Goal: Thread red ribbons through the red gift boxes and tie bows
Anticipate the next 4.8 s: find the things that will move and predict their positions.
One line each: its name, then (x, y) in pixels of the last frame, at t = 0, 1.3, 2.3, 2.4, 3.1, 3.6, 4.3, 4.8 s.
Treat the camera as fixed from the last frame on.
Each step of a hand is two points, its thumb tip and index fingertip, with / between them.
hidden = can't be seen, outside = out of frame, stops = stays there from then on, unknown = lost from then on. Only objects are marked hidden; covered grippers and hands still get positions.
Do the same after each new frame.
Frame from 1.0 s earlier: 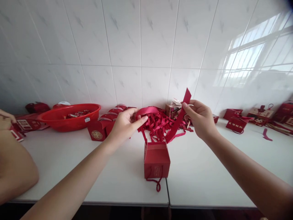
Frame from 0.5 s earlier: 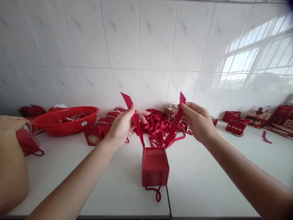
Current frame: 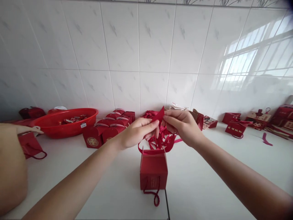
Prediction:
red satin ribbon: (159, 119) (154, 153) (157, 155) (156, 156) (153, 157) (155, 155) (155, 156) (153, 160)
right hand: (163, 117)/(159, 119) (197, 161)/(198, 167) (159, 154)/(160, 151) (158, 155)/(160, 151) (170, 157)/(177, 163) (167, 147)/(169, 156) (158, 160)/(161, 160) (161, 161)/(163, 160)

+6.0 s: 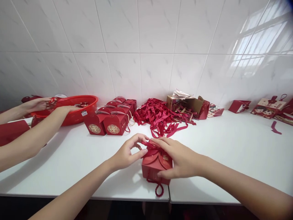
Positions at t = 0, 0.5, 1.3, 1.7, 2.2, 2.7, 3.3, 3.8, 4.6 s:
red gift box with cord handle: (157, 164) (222, 123) (236, 117) stops
red satin ribbon: (153, 147) (223, 116) (239, 111) stops
shiny red gift box with gold emblem: (115, 124) (115, 124) (126, 132) (141, 154) (146, 161) (147, 162) (147, 161) (147, 162) (151, 163)
red satin ribbon: hidden (162, 142) (160, 138) (166, 132) (189, 126) (182, 184) (186, 186) (183, 180) (166, 165)
left hand: (146, 150)/(147, 145) (135, 149)/(141, 142) (126, 133)/(117, 121) (134, 160)/(134, 131) (142, 160)/(150, 143) (147, 151)/(150, 152) (151, 148)/(155, 146) (148, 136)/(152, 133) (137, 144)/(137, 141)
right hand: (161, 179)/(150, 142) (213, 129)/(213, 122) (170, 151)/(163, 154) (172, 135)/(167, 135) (229, 85)/(231, 84) (172, 131)/(179, 140) (155, 145)/(166, 151) (158, 134)/(157, 139) unknown

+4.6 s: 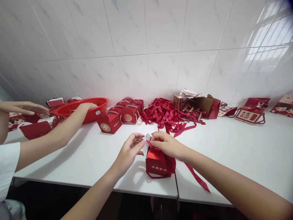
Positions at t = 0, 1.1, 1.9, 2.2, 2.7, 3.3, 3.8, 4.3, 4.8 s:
red satin ribbon: (174, 161) (166, 143) (161, 143) (162, 143) (162, 143) (161, 142) (162, 144) (159, 114) (159, 127)
left hand: (146, 140)/(145, 138) (144, 138)/(143, 142) (141, 142)/(136, 147) (146, 161)/(147, 166) (138, 148)/(138, 144) (129, 127)/(128, 125) (147, 107)/(146, 113) (157, 107)/(156, 119) (151, 118)/(151, 131)

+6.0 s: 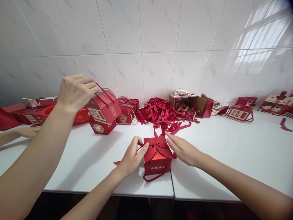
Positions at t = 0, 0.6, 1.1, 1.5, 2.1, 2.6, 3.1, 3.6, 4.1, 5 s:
shiny red gift box with gold emblem: (157, 157) (158, 155) (162, 155) (161, 153) (160, 150) (158, 152) (157, 152) (156, 155) (156, 156) (235, 119)
red satin ribbon: hidden (158, 136) (157, 133) (160, 126) (159, 125) (156, 130) (154, 134) (153, 140) (154, 142) (236, 112)
red gift box with cream label: (103, 109) (103, 109) (103, 109) (103, 109) (103, 109) (103, 109) (103, 109) (103, 109) (103, 109) (117, 122)
left hand: (147, 143)/(142, 147) (146, 142)/(142, 149) (150, 146)/(152, 155) (154, 145)/(161, 145) (151, 145)/(160, 140) (156, 146)/(160, 148) (149, 146)/(146, 149) (148, 148)/(143, 153) (142, 148)/(138, 152) (123, 124)/(108, 114)
right hand: (167, 139)/(164, 133) (167, 143)/(169, 137) (175, 140)/(179, 148) (156, 143)/(159, 147) (163, 144)/(164, 145) (163, 150)/(164, 149) (168, 147)/(170, 146) (170, 150)/(175, 151) (172, 153)/(175, 155) (206, 124)/(212, 115)

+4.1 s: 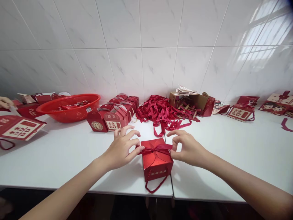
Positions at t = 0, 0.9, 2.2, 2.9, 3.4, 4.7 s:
shiny red gift box with gold emblem: (157, 160) (241, 119) (259, 119) (259, 119) (259, 119) hidden
red satin ribbon: (155, 149) (243, 112) (263, 111) (263, 111) (263, 111) hidden
red gift box with cream label: (115, 119) (116, 119) (149, 150) (144, 151) stops
red satin ribbon: hidden (159, 132) (163, 132) (175, 139) (175, 187) (186, 157)
left hand: (141, 147)/(137, 151) (122, 121)/(107, 111) (156, 160)/(163, 148) (160, 172)/(161, 130) (167, 183)/(152, 192) (134, 149)/(130, 135)
right hand: (172, 153)/(175, 155) (207, 124)/(213, 114) (165, 142)/(166, 143) (169, 155)/(173, 141) (191, 191)/(184, 194) (224, 96)/(231, 99)

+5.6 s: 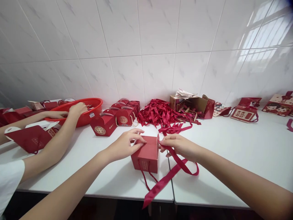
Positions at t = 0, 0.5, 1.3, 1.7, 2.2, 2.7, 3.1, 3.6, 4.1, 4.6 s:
red gift box with cream label: (146, 153) (147, 153) (147, 154) (146, 155) (146, 154) (147, 155) (148, 155) (148, 154) (154, 157) (153, 157)
red satin ribbon: (179, 164) (179, 164) (178, 164) (176, 165) (172, 162) (168, 160) (165, 158) (166, 161) (171, 162) (170, 160)
left hand: (144, 143)/(147, 145) (143, 141)/(141, 126) (144, 140)/(144, 129) (144, 142)/(144, 131) (144, 139)/(143, 130) (143, 132)/(143, 129) (146, 133)/(152, 122) (139, 134)/(139, 134) (143, 136)/(142, 143) (142, 136)/(141, 144)
right hand: (159, 141)/(160, 148) (158, 141)/(161, 148) (157, 147)/(154, 133) (161, 147)/(158, 149) unknown

